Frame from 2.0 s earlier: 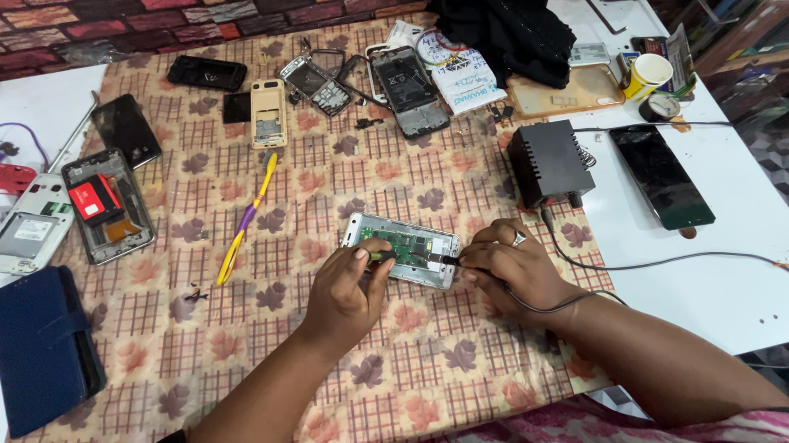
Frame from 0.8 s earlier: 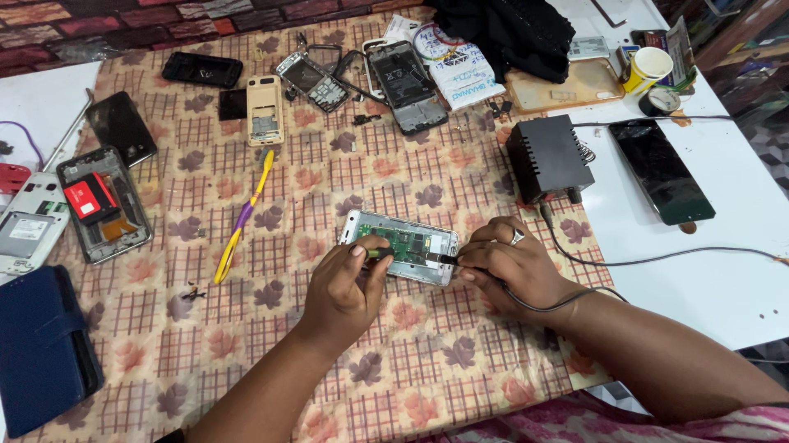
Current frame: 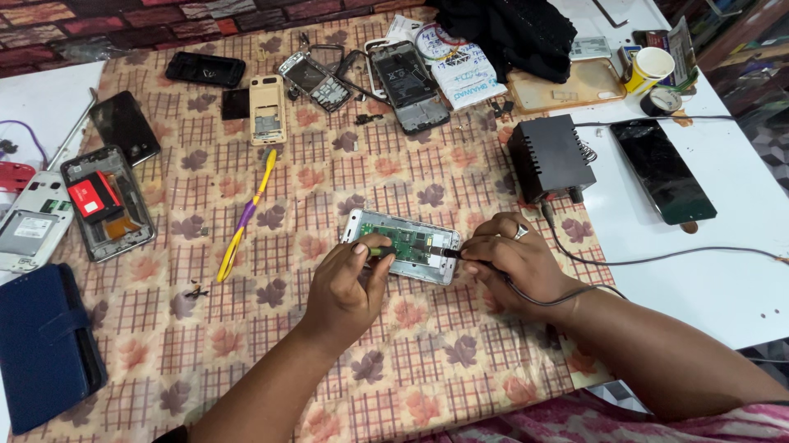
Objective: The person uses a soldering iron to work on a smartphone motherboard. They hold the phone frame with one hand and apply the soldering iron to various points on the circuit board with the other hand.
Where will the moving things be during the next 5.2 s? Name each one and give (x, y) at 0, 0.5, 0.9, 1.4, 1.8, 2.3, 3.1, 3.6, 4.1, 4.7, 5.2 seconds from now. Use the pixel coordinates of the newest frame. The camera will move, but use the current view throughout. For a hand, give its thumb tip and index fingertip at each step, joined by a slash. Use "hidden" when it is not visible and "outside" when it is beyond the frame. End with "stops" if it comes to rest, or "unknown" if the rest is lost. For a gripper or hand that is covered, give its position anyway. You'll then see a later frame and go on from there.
black corded soldering iron: (455, 253) (453, 255) (465, 248) (473, 250) (484, 247) (562, 191) (486, 179) (484, 212) (475, 218) (471, 221) (468, 229)
right hand: (467, 267)/(469, 252) (465, 269)/(468, 255) (475, 259)/(479, 246) (481, 256)/(484, 246) (489, 251)/(490, 238) (586, 186)/(610, 176) (496, 169)/(496, 160) (496, 208)/(495, 203) (488, 217)/(486, 211) (481, 221)/(482, 214) (474, 235)/(480, 223)

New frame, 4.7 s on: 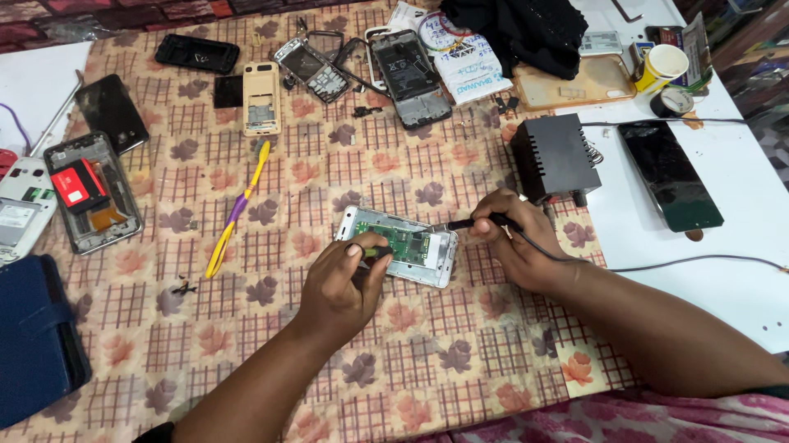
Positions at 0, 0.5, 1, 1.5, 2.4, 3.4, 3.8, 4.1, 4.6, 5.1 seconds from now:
black corded soldering iron: (470, 223) (467, 231) (463, 236) (459, 241) (454, 254) stops
right hand: (480, 223)/(481, 216) (473, 237)/(479, 226) (471, 243)/(474, 235) (471, 247)/(474, 240) (464, 256)/(469, 249) (463, 270)/(462, 261) stops

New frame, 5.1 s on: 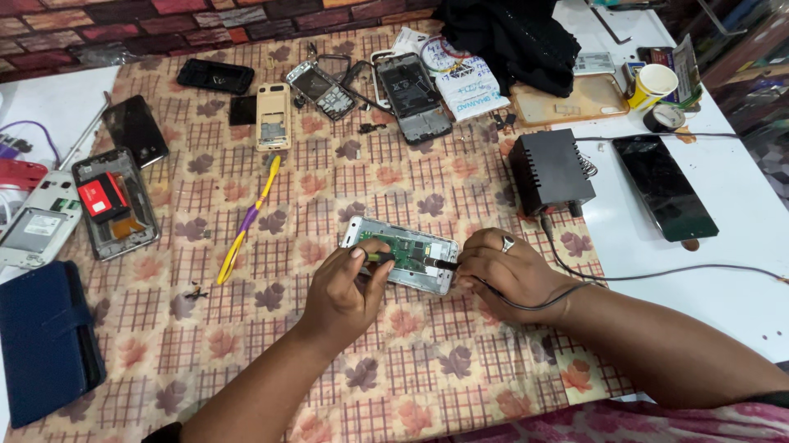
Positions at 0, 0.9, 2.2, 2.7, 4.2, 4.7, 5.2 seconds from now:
black corded soldering iron: (451, 266) (483, 246) (456, 265) stops
right hand: (463, 276)/(461, 266) (491, 245)/(498, 243) (467, 275)/(467, 264) (466, 278)/(464, 269) stops

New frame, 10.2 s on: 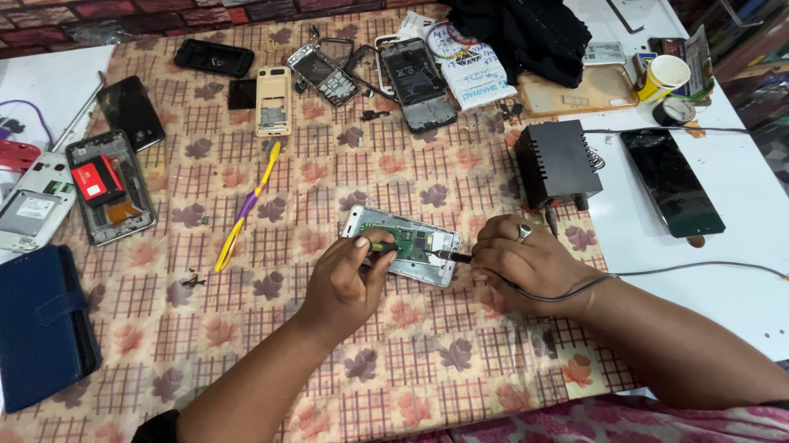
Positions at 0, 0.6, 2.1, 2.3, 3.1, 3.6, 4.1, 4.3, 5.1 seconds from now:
right hand: (481, 270)/(474, 260) (481, 271)/(475, 262) (483, 281)/(475, 267) (481, 277)/(475, 267) (486, 286)/(472, 271) stops

